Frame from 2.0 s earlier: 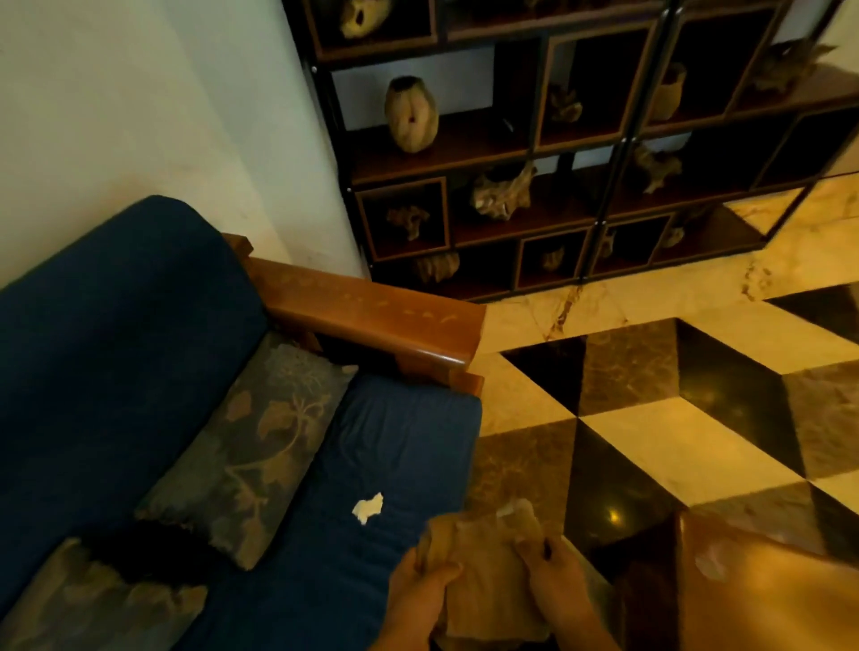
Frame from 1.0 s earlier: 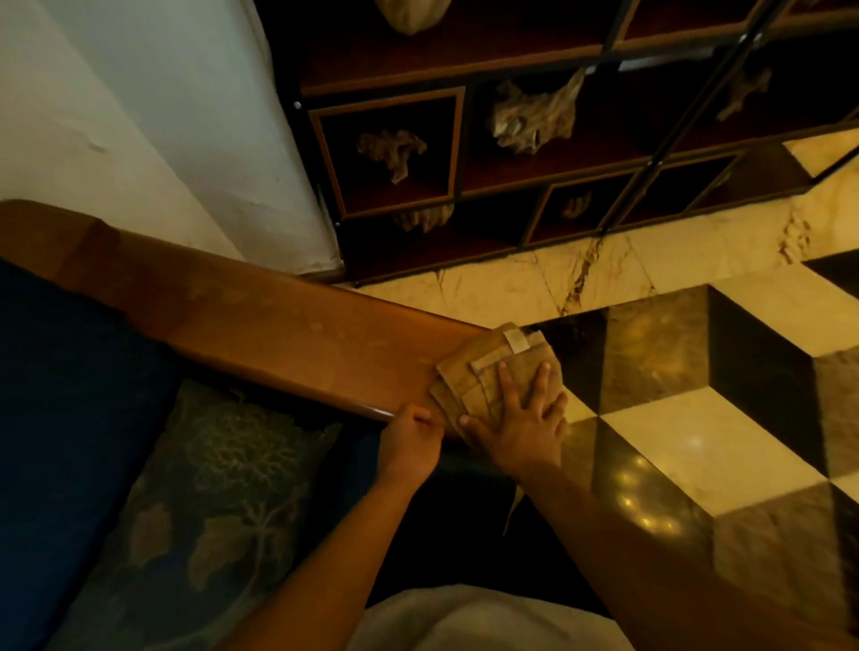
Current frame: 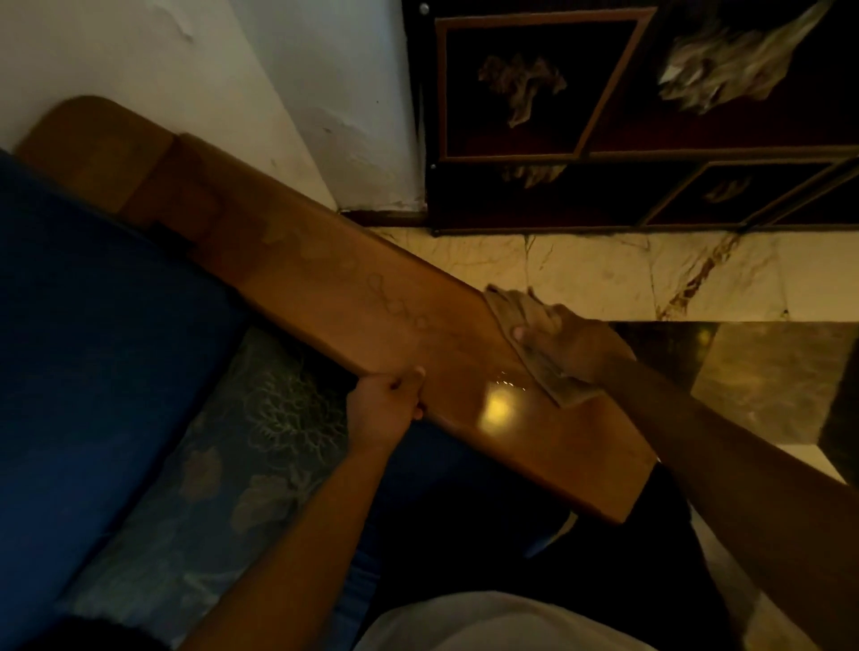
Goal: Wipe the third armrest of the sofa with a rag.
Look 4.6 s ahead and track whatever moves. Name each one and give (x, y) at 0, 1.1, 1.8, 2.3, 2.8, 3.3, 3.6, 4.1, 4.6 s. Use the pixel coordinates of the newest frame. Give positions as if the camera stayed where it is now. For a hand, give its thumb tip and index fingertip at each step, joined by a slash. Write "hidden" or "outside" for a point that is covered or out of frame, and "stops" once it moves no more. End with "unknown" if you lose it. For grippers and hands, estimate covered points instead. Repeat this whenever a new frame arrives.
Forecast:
folded brown rag: (537, 344) (278, 205) (257, 224) (302, 269) (342, 290) (581, 445) (487, 388) (588, 436) (499, 323)
left hand: (418, 368)/(417, 408) (249, 299)/(248, 343) (250, 313)/(255, 332) (217, 332)/(249, 333) (280, 286)/(272, 291) (281, 294)/(264, 288) (385, 317)/(355, 301) (454, 327)/(413, 286) (353, 300)/(276, 226)
right hand: (512, 329)/(543, 319) (252, 200)/(283, 173) (266, 264)/(247, 217) (307, 354)/(275, 302) (321, 366)/(314, 278) (546, 513)/(562, 422) (451, 447)/(457, 358) (545, 479)/(597, 412) (462, 316)/(490, 298)

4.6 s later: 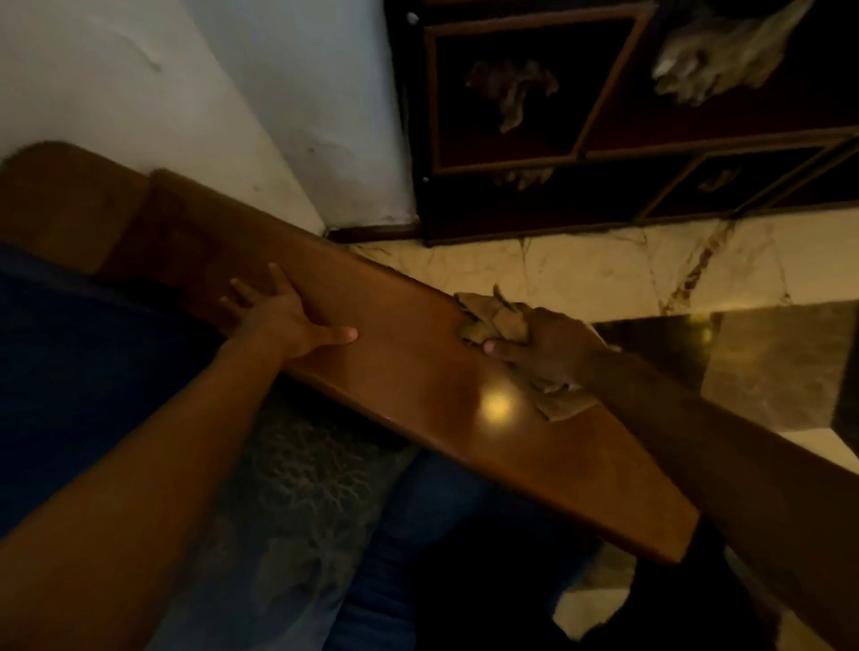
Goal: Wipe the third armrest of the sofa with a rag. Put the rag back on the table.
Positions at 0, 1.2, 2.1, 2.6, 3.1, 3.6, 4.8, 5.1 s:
folded brown rag: (521, 346) (450, 295) (558, 443) (763, 501) outside outside hidden hidden
left hand: (363, 338)/(271, 263) (356, 330)/(263, 256) (485, 370)/(480, 346) (695, 473)/(683, 460) outside outside unknown
right hand: (482, 345)/(506, 319) (395, 263)/(436, 273) (546, 516)/(536, 439) (790, 535)/(805, 493) outside outside unknown

